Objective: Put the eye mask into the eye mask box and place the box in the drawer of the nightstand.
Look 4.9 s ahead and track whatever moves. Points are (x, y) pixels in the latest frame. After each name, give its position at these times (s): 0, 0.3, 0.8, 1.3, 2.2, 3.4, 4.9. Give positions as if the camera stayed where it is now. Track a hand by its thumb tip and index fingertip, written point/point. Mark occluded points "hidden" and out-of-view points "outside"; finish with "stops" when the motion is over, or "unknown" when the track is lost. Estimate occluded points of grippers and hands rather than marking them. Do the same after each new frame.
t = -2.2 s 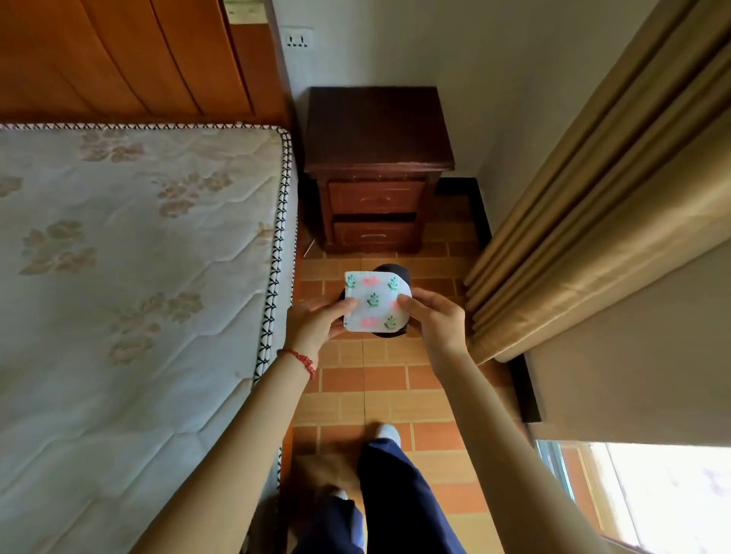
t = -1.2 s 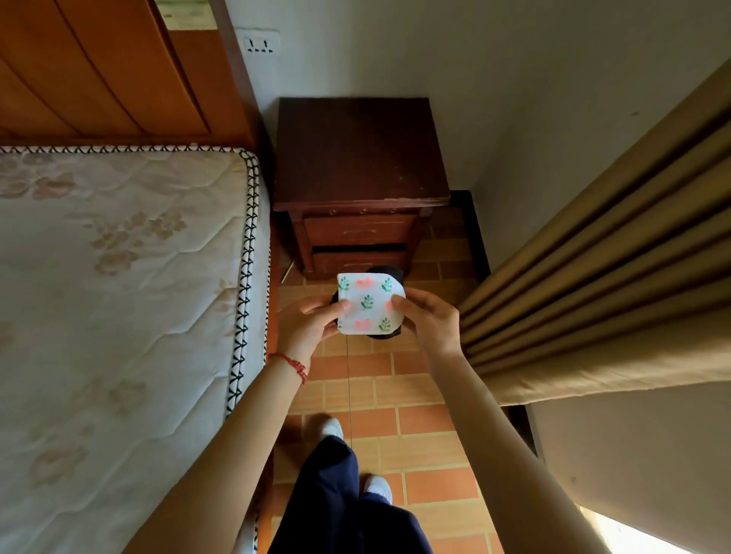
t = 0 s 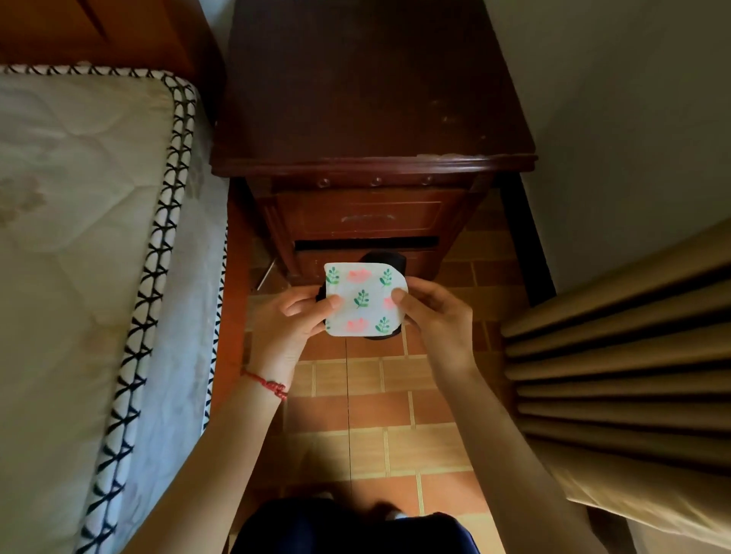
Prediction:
white floral pouch with black eye mask: (364, 299) (362, 294) (353, 296) (339, 297) (321, 251) (314, 268) (309, 307)
red-brown wooden nightstand drawer: (368, 216) (368, 216) (368, 216) (368, 216) (369, 216) (370, 233) (372, 279)
left hand: (336, 296)/(332, 287) (342, 294)/(334, 286) (336, 298)/(330, 293) (326, 299)/(323, 288) (308, 255)/(303, 242) (299, 270)/(295, 262) (293, 310)/(289, 304)
right hand: (393, 292)/(398, 279) (385, 291)/(389, 281) (371, 290)/(374, 279) (358, 292)/(360, 283) (372, 204)/(376, 214) (372, 208)/(374, 225) (383, 258)/(383, 276)

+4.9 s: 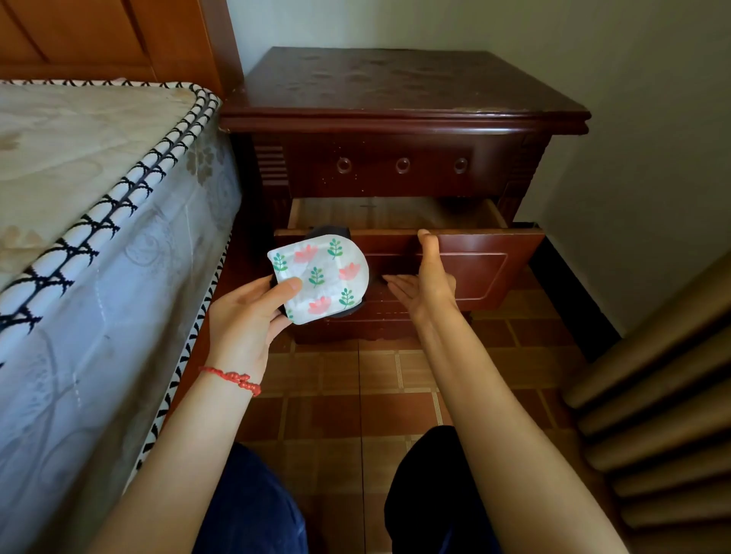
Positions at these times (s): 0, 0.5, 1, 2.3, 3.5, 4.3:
white floral pouch with black eye mask: (320, 278) (324, 296) (326, 315) (333, 356) (365, 337) (387, 241)
red-brown wooden nightstand drawer: (402, 268) (405, 282) (407, 293) (404, 313) stops
left hand: (298, 280)/(293, 269) (301, 302)/(301, 289) (303, 324)/(299, 307) (314, 363)/(309, 345) (344, 343)/(341, 328) (373, 244)/(362, 235)
right hand: (416, 232)/(416, 262) (419, 241)/(420, 273) (419, 254)/(421, 284) (411, 303)/(404, 316) (397, 328)/(395, 318) (414, 233)/(416, 233)

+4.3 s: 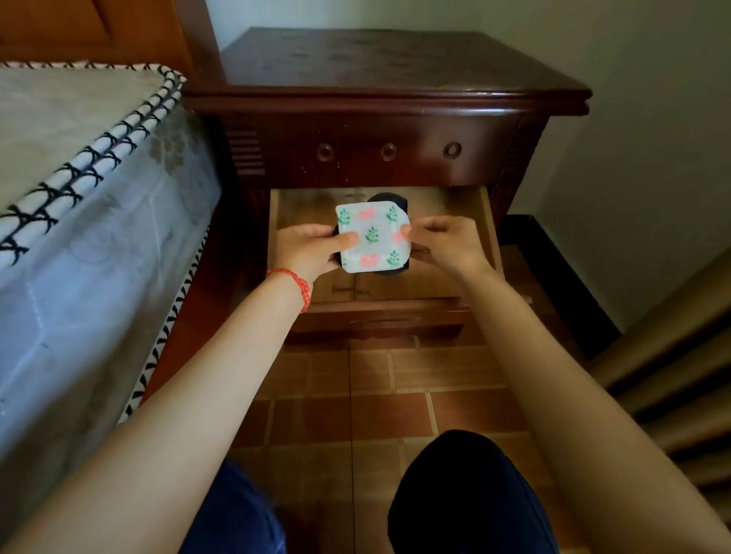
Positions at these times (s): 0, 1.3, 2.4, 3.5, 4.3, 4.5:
white floral pouch with black eye mask: (372, 235) (372, 274) stops
red-brown wooden nightstand drawer: (391, 314) (391, 314) (391, 314) (390, 312) (388, 289) (387, 274)
left hand: (356, 238)/(345, 228) (359, 264)/(345, 258) (367, 274)/(367, 271) (355, 312)/(362, 320) (356, 262)/(358, 290) (355, 237)/(353, 267)
right hand: (401, 226)/(404, 225) (395, 258)/(402, 260) (408, 270)/(403, 269) (415, 310)/(406, 312) (416, 263)/(416, 292) (414, 240)/(419, 273)

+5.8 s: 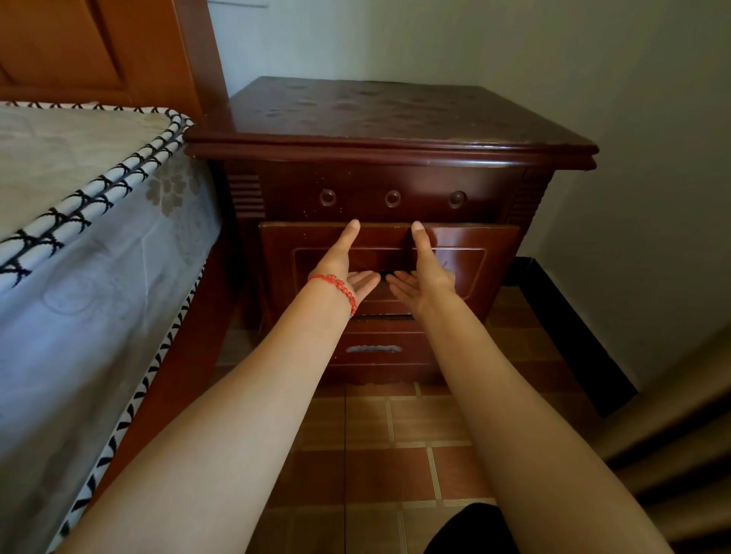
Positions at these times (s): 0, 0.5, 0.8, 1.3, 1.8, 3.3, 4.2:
red-brown wooden nightstand drawer: (385, 270) (385, 269) (385, 269) (383, 269) (382, 270) (383, 263) (382, 254)
left hand: (367, 220)/(359, 258) (368, 216)/(360, 257) (367, 218)/(360, 257) (367, 219)/(361, 257) (366, 220)/(362, 256) (367, 214)/(362, 250) (365, 203)/(358, 243)
right hand: (405, 226)/(407, 263) (406, 221)/(406, 259) (407, 221)/(403, 261) (408, 224)/(405, 264) (407, 224)/(402, 266) (404, 218)/(401, 254) (399, 208)/(398, 244)

